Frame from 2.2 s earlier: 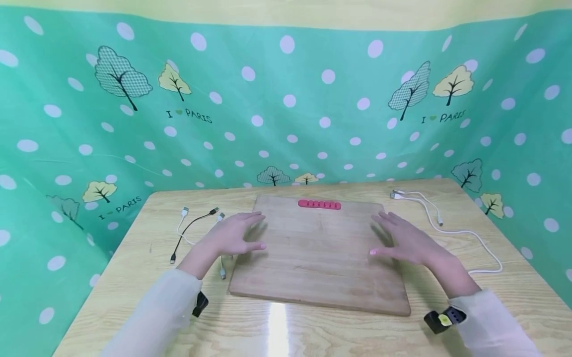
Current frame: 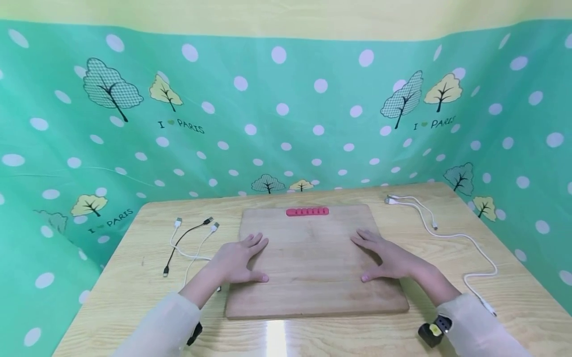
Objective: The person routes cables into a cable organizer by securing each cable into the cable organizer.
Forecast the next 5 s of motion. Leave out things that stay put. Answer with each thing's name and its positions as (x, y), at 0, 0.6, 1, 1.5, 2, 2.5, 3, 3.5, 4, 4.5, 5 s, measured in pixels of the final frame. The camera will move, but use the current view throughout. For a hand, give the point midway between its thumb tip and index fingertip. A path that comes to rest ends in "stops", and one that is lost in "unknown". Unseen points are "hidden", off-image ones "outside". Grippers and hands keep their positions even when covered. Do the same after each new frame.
left hand: (264, 260) (264, 262) (264, 262) (264, 264) (264, 262) (264, 262) (263, 262) (263, 259) (262, 260) (264, 258) (264, 248)

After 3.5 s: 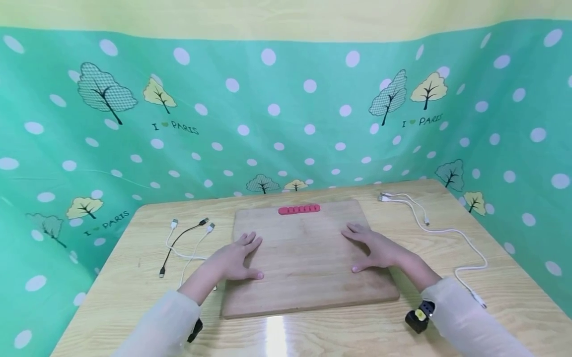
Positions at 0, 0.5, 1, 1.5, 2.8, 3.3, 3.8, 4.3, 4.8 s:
left hand: (258, 258) (257, 258) (259, 256) (259, 247) (276, 235) (282, 233) unknown

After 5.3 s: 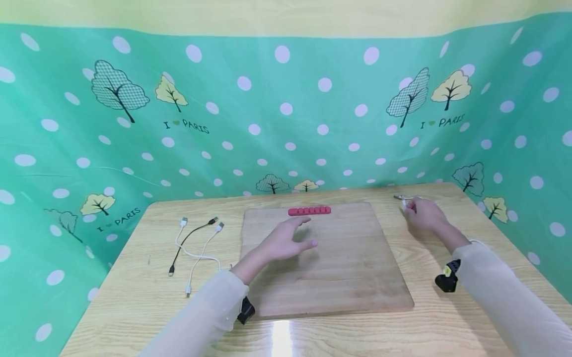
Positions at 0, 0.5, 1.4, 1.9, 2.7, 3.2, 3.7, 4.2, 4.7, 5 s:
long white USB cable: (478, 242) (441, 248) (424, 243) (425, 246) (413, 251) (400, 252) (389, 258) (373, 263) (355, 272) (346, 271)
right hand: (407, 211) (400, 214) (382, 209) (372, 212) (351, 220) (337, 218) (327, 208) (321, 199) (322, 188) (326, 185)

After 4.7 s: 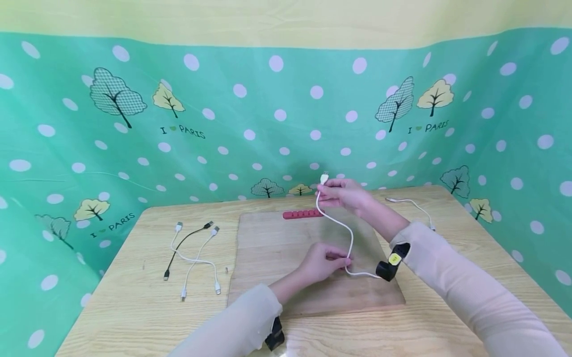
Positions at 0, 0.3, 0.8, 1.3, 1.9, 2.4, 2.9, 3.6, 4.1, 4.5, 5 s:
long white USB cable: (348, 270) (339, 270) (333, 277) (326, 278) (328, 285) (327, 289) (331, 289) (333, 287) stops
left hand: (350, 263) (341, 260) (334, 268) (327, 270) (328, 276) (328, 281) (331, 281) (331, 278) stops
right hand: (315, 190) (319, 187) (327, 183) (323, 188) (320, 194) (318, 197) (320, 196) (321, 196) (318, 195) (316, 199) (315, 203)

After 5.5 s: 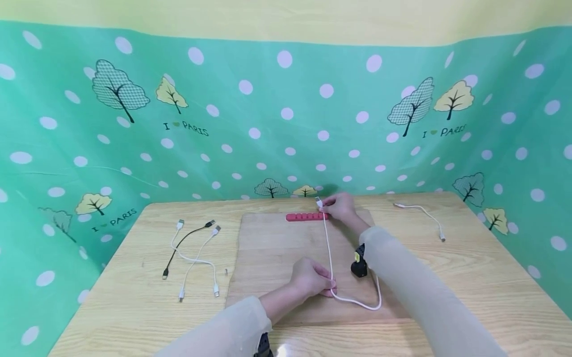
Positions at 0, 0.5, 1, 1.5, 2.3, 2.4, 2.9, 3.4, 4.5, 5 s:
long white USB cable: (334, 295) (333, 293) (334, 302) (338, 300) (347, 294) (346, 295) (346, 288) stops
left hand: (333, 288) (332, 288) (333, 295) (337, 296) (344, 296) (344, 295) (339, 279) (334, 267) (349, 252) (355, 247)
right hand: (318, 209) (318, 209) (320, 208) (319, 207) (323, 206) (324, 205) (345, 202) (371, 199) (409, 200) (406, 207)

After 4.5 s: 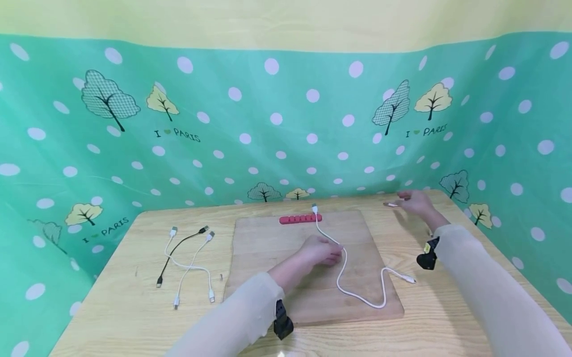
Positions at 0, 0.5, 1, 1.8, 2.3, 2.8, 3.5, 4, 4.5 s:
short white USB cable: (398, 205) (399, 204) (390, 211) (398, 230) (387, 225) (361, 227) (335, 235) (327, 240) (318, 238)
left hand: (340, 251) (346, 245) (351, 246) (355, 246) (351, 246) (348, 245) (340, 247) (330, 248) (319, 251)
right hand: (397, 199) (395, 205) (395, 216) (384, 211) (374, 200) (354, 200) (330, 207) (322, 209) (317, 209)

